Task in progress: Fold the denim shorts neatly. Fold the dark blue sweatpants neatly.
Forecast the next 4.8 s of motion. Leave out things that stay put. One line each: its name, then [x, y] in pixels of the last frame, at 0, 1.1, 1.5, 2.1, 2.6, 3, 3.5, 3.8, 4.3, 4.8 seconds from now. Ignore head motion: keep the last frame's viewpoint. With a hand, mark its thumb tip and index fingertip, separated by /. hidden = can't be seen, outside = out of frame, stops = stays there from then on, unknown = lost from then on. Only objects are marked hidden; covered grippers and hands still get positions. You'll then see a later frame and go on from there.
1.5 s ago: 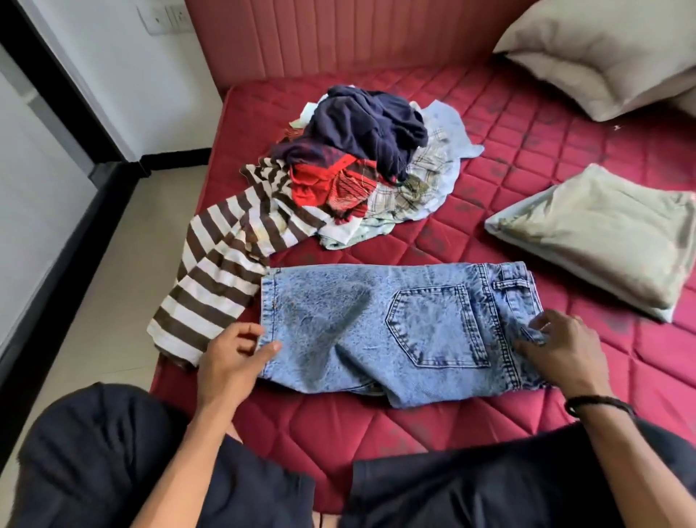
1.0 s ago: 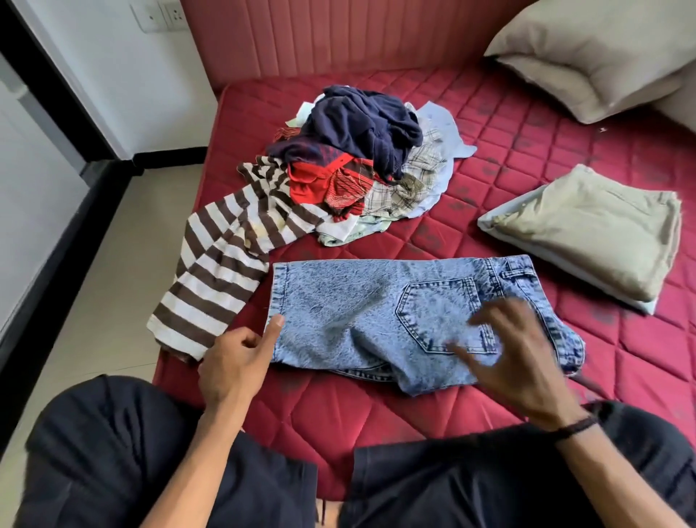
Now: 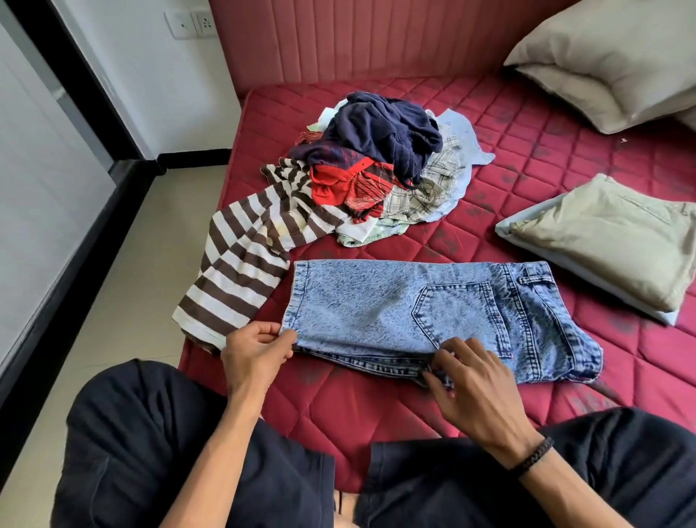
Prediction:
light blue denim shorts: [437, 320] [443, 318] [361, 283] [344, 320] [483, 349] outside outside outside [614, 362] [614, 362]
left hand: [294, 334]/[287, 332] [444, 338]/[425, 306] unknown
right hand: [426, 373]/[439, 371] [526, 313]/[539, 304] [310, 298]/[328, 275] [339, 277]/[381, 274] [505, 320]/[513, 327] outside outside [664, 377]/[689, 377] [390, 340]/[416, 293] [327, 303]/[349, 246]

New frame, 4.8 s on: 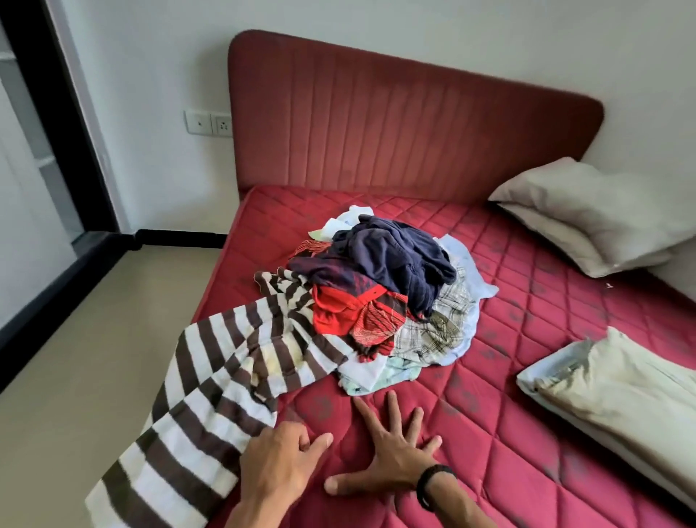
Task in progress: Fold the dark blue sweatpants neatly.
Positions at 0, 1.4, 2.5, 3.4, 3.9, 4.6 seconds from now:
dark blue sweatpants: [394, 256] [421, 383] [426, 257] [552, 377] [475, 341] [414, 289]
left hand: [333, 431]/[296, 453] outside unknown
right hand: [327, 496]/[355, 396] outside outside unknown

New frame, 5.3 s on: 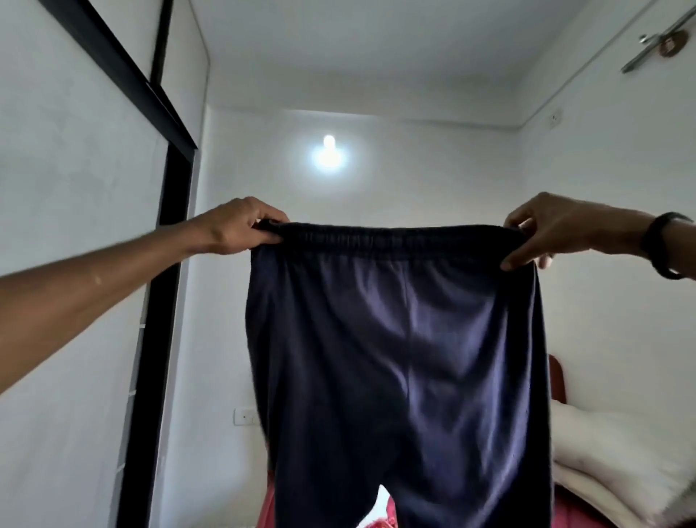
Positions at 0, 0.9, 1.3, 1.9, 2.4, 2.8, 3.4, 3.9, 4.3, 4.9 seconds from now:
dark blue sweatpants: [400, 381] outside outside outside outside outside outside outside outside [434, 184]
left hand: [277, 241]/[289, 239] [248, 439]/[246, 456] [287, 510]/[261, 492] outside/[259, 521] outside/[277, 516] [289, 465]/[298, 461] outside [418, 499]/[415, 478] [384, 378]/[375, 371] outside
right hand: [506, 271]/[511, 255] outside outside outside outside outside outside outside [472, 427]/[486, 418] outside

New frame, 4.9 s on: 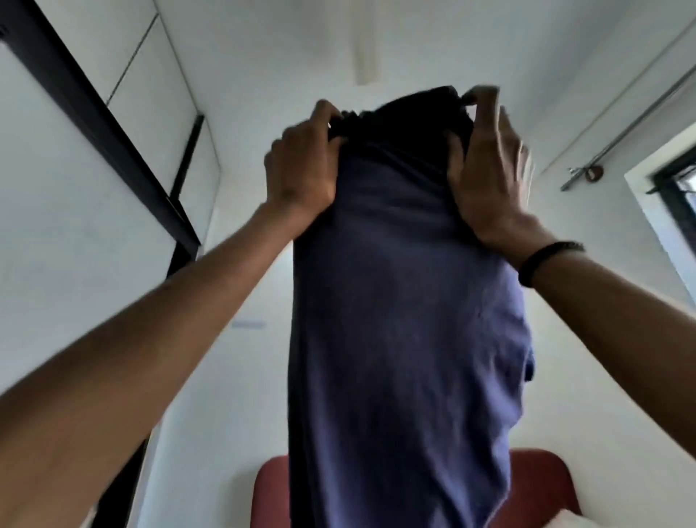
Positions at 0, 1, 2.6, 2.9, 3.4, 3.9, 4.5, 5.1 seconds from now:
dark blue sweatpants: [405, 327] outside outside outside outside outside outside outside
left hand: [342, 136]/[336, 122] outside unknown
right hand: [451, 131]/[469, 102] outside unknown

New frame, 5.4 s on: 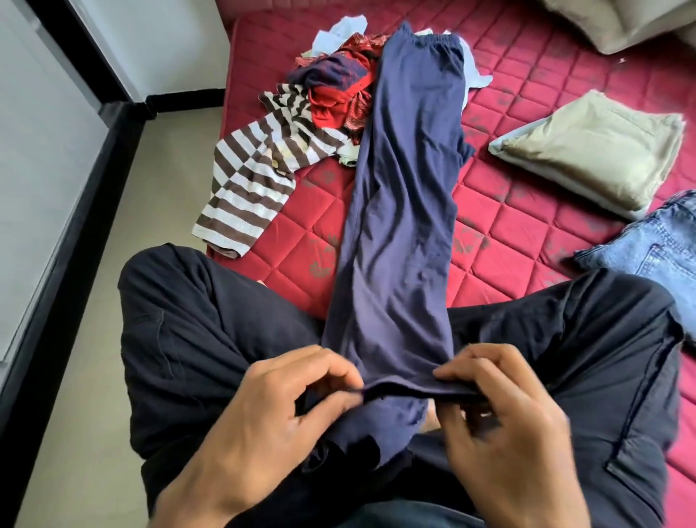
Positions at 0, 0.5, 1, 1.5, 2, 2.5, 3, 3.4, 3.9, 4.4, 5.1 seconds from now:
dark blue sweatpants: [402, 240] [394, 235] [421, 129] [416, 128] [413, 132] [414, 158] [423, 179] [407, 216] [404, 198] [408, 187] [378, 129]
left hand: [361, 394]/[359, 390] [326, 475]/[354, 406] [378, 231]/[380, 207] [403, 59]/[402, 52] [383, 234]/[396, 204] [347, 257]/[372, 252] [368, 235]/[376, 238] [372, 165]/[369, 165] [375, 123]/[372, 128] [392, 194]/[382, 175] [423, 155]/[414, 126]
right hand: [452, 395]/[436, 382] [392, 433]/[364, 418] [467, 248]/[452, 223] [452, 113]/[449, 124] [409, 245]/[403, 209] [449, 253]/[416, 255] [462, 227]/[459, 218] [441, 178]/[439, 186] [446, 142]/[450, 150] [416, 212]/[422, 189] [387, 135]/[384, 130]

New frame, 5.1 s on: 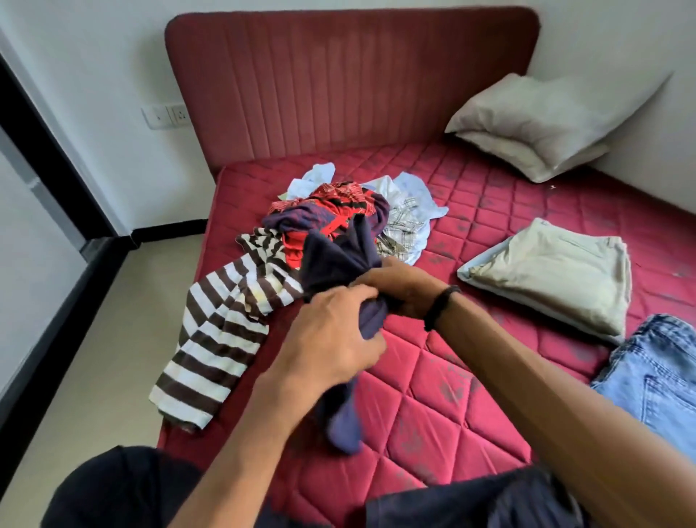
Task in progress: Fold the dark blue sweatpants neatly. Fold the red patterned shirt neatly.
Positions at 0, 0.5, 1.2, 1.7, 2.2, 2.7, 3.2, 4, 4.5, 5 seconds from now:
dark blue sweatpants: [343, 310] [412, 368] outside outside outside outside [611, 378] stops
red and purple patterned shirt: [324, 214] [324, 214] [324, 214] [324, 214] [324, 214] [324, 214] [324, 214] [328, 228] [376, 271] [330, 305]
left hand: [392, 330]/[379, 296] [363, 369]/[330, 367] [625, 303]/[617, 286] [640, 357]/[635, 339] [633, 368]/[600, 352] [516, 379]/[509, 383] [309, 371]/[297, 379] [301, 317]/[299, 322] [313, 304]/[289, 266] [159, 157]/[170, 154]
right hand: [355, 292]/[352, 290] [439, 346]/[445, 370] outside outside outside [640, 405]/[653, 401] [384, 396]/[385, 382] [333, 237]/[323, 233] [388, 191]/[383, 190] [607, 100]/[597, 96]

